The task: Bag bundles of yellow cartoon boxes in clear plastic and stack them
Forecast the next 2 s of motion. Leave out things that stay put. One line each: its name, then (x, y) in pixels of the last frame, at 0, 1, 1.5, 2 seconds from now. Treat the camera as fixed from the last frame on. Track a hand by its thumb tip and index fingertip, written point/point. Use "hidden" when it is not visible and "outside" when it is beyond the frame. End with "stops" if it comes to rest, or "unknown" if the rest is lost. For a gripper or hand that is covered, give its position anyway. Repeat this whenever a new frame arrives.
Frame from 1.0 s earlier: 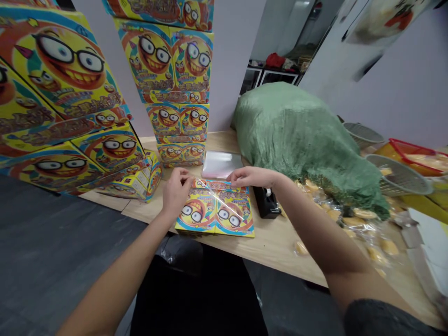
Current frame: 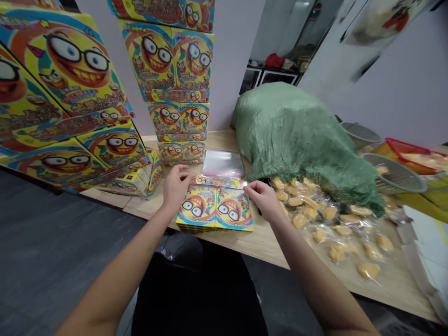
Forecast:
right hand: (244, 187)/(246, 192) (246, 183)/(250, 187) (249, 183)/(251, 184) (237, 181)/(233, 183)

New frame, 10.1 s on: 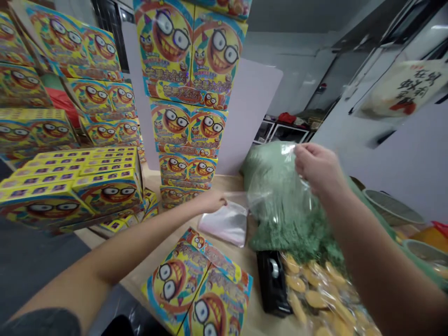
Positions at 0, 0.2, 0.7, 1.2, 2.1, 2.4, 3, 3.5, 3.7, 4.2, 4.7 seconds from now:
clear plastic bag: (270, 187) (268, 257) hidden hidden hidden hidden hidden outside outside hidden hidden
left hand: (224, 206)/(225, 208) (223, 237)/(213, 183) unknown
right hand: (297, 145)/(292, 149) (294, 189)/(286, 195) unknown

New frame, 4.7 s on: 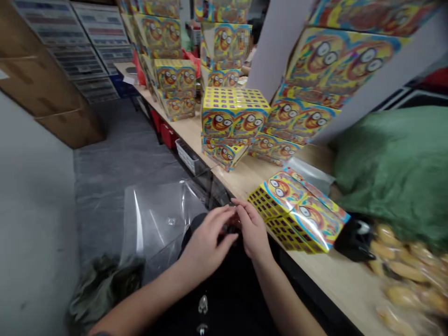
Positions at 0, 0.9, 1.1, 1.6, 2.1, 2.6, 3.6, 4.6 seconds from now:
clear plastic bag: (168, 224) (274, 235) (279, 232) (290, 224) (293, 217) (297, 212) (298, 214) (294, 212)
left hand: (228, 229)/(234, 209) (296, 174)/(291, 172) (293, 177)/(283, 176) (302, 168)/(294, 170) (300, 162)/(289, 164) (290, 162)/(283, 164) (287, 162)/(281, 165) (286, 162)/(278, 160)
right hand: (237, 206)/(232, 201) (342, 231)/(333, 225) (343, 226)/(336, 221) (368, 211)/(357, 206) (356, 194)/(348, 198) (350, 191)/(352, 193) (348, 191)/(350, 190) (351, 194)/(353, 192)

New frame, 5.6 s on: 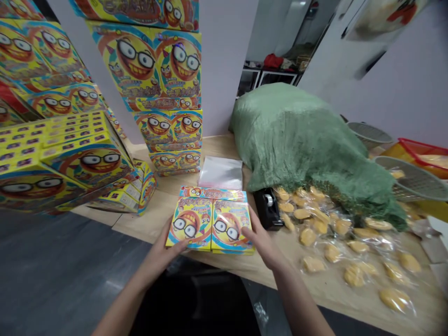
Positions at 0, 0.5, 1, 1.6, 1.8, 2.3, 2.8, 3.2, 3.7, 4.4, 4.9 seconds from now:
bundle of yellow cartoon boxes: (211, 221) (217, 246) (214, 217) (215, 207) (216, 210) (215, 214) (217, 225) (222, 247) (217, 250) (210, 252) (209, 252)
clear plastic bag: (211, 233) (217, 252) (214, 226) (216, 221) (216, 222) (216, 227) (217, 233) (222, 245) (217, 248) (210, 250) (209, 250)
left hand: (183, 235)/(177, 214) (185, 252)/(160, 215) (187, 235)/(175, 212) unknown
right hand: (246, 221)/(248, 202) (244, 248)/(253, 216) (241, 248)/(248, 215) (236, 236)/(240, 218) (240, 235)/(264, 210) (248, 245)/(236, 245) (255, 232)/(248, 215) (250, 211)/(242, 205) (184, 223)/(177, 219) (182, 202)/(181, 203) (181, 207)/(182, 210)

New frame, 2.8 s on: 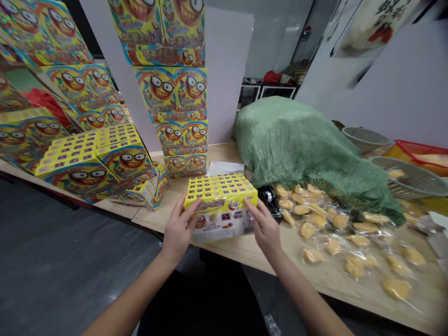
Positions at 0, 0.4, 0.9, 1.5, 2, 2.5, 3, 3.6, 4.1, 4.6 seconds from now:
bundle of yellow cartoon boxes: (221, 205) (226, 224) (221, 223) (217, 225) (216, 225) (218, 224) (220, 226) (223, 223) (225, 224) (210, 202)
clear plastic bag: (221, 211) (225, 223) (220, 221) (215, 223) (214, 223) (216, 221) (218, 225) (221, 218) (223, 221) (210, 200)
left hand: (196, 211)/(198, 196) (198, 206)/(200, 199) (192, 184)/(193, 185) (187, 186)/(190, 187) (189, 192)/(194, 190) (190, 192)/(193, 191) (189, 196)/(194, 193) (187, 191)/(188, 193) (189, 197)/(188, 196) (205, 231)/(209, 227)
right hand: (253, 212)/(246, 196) (248, 196)/(242, 192) (194, 200)/(188, 198) (192, 187)/(191, 189) (191, 191)/(192, 194) (207, 178)/(205, 178) (193, 192)/(194, 196) (267, 139)/(269, 142) (293, 276)/(292, 263) (227, 188)/(225, 172)

